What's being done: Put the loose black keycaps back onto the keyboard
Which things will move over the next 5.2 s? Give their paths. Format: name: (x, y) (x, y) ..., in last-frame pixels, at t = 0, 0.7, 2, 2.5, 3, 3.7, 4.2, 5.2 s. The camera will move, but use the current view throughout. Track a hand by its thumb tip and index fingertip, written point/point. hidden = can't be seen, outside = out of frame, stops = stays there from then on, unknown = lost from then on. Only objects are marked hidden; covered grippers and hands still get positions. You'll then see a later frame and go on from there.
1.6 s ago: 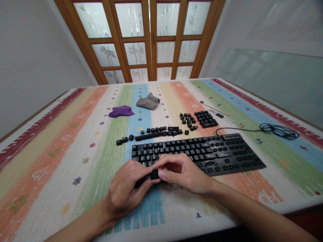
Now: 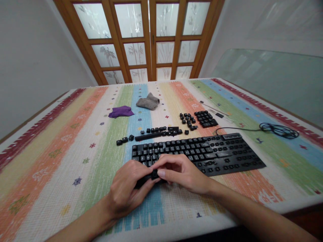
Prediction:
black keycap: (154, 173) (154, 173) (154, 173) (154, 172) (154, 172) (154, 174) (155, 173) (169, 169)
left hand: (155, 177)/(155, 173) (155, 178)/(155, 171) (154, 178)/(154, 172) (154, 178)/(154, 170) (154, 177)/(154, 170) (155, 178)/(155, 171) (153, 176)/(155, 172) (166, 172)/(168, 168)
right hand: (158, 174)/(151, 174) (158, 172)/(152, 174) (157, 173)/(151, 175) (157, 174)/(152, 173) (157, 174)/(151, 172) (158, 174)/(151, 174) (158, 172)/(151, 174) (173, 168)/(173, 171)

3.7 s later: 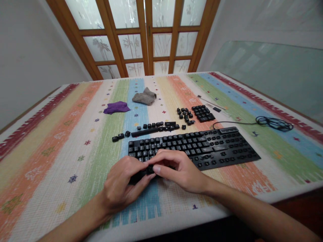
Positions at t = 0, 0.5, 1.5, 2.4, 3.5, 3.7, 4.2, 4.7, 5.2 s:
black keycap: (150, 169) (150, 169) (165, 164) hidden hidden hidden hidden hidden hidden
black keycap: (139, 128) (139, 128) (139, 128) (139, 128) (139, 128) (139, 128) (139, 127) (136, 118) (164, 136)
left hand: (151, 174)/(150, 166) (149, 171)/(150, 168) (162, 167)/(164, 163) (163, 167)/(166, 164) (161, 175)/(167, 166) (161, 178)/(167, 166) stops
right hand: (153, 169)/(147, 169) (153, 168)/(147, 169) (169, 163)/(169, 166) (170, 167)/(166, 168) (162, 142)/(160, 145) (152, 129)/(149, 130) (140, 127)/(137, 129) (139, 123)/(135, 122) (165, 135)/(166, 135)

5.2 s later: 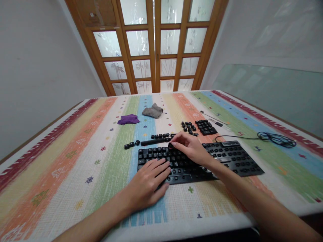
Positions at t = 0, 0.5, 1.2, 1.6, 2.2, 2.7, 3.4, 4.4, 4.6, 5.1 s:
black keycap: (171, 145) (177, 162) (175, 169) (174, 168) (175, 168) (175, 169) stops
left hand: (168, 184)/(173, 171) (165, 174)/(172, 165) (167, 170)/(172, 166) (166, 172)/(172, 170) (166, 176)/(176, 171) stops
right hand: (172, 144)/(172, 144) (178, 163)/(178, 162) (178, 171)/(174, 171) (178, 170)/(175, 169) (177, 170)/(176, 171) (176, 171)/(175, 173) (176, 171)/(174, 174) (175, 171)/(176, 173) stops

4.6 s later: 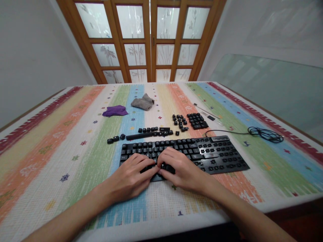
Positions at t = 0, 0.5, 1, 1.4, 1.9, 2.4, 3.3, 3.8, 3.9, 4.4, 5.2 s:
right hand: (160, 169)/(160, 171) (159, 168)/(160, 171) (159, 168)/(159, 171) (159, 168)/(159, 170) (159, 167)/(159, 171) (159, 169)/(159, 169) (159, 167)/(158, 169) (160, 168)/(157, 170) (160, 168)/(159, 171) (162, 170)/(159, 171) (151, 132)/(149, 133)

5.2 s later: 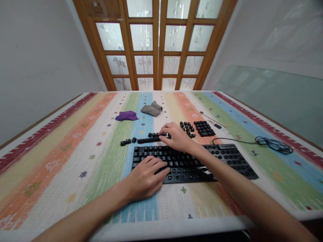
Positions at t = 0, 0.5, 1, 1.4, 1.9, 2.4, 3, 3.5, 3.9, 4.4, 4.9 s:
black keycap: (150, 135) (150, 134) (149, 131) (171, 154) (174, 159) (175, 157) (176, 166) (176, 169) stops
right hand: (161, 137)/(159, 137) (151, 134)/(150, 136) (152, 132)/(150, 133) (173, 155)/(172, 154) (178, 161)/(174, 158) (178, 161)/(175, 158) (179, 167)/(179, 170) (177, 170)/(177, 173) stops

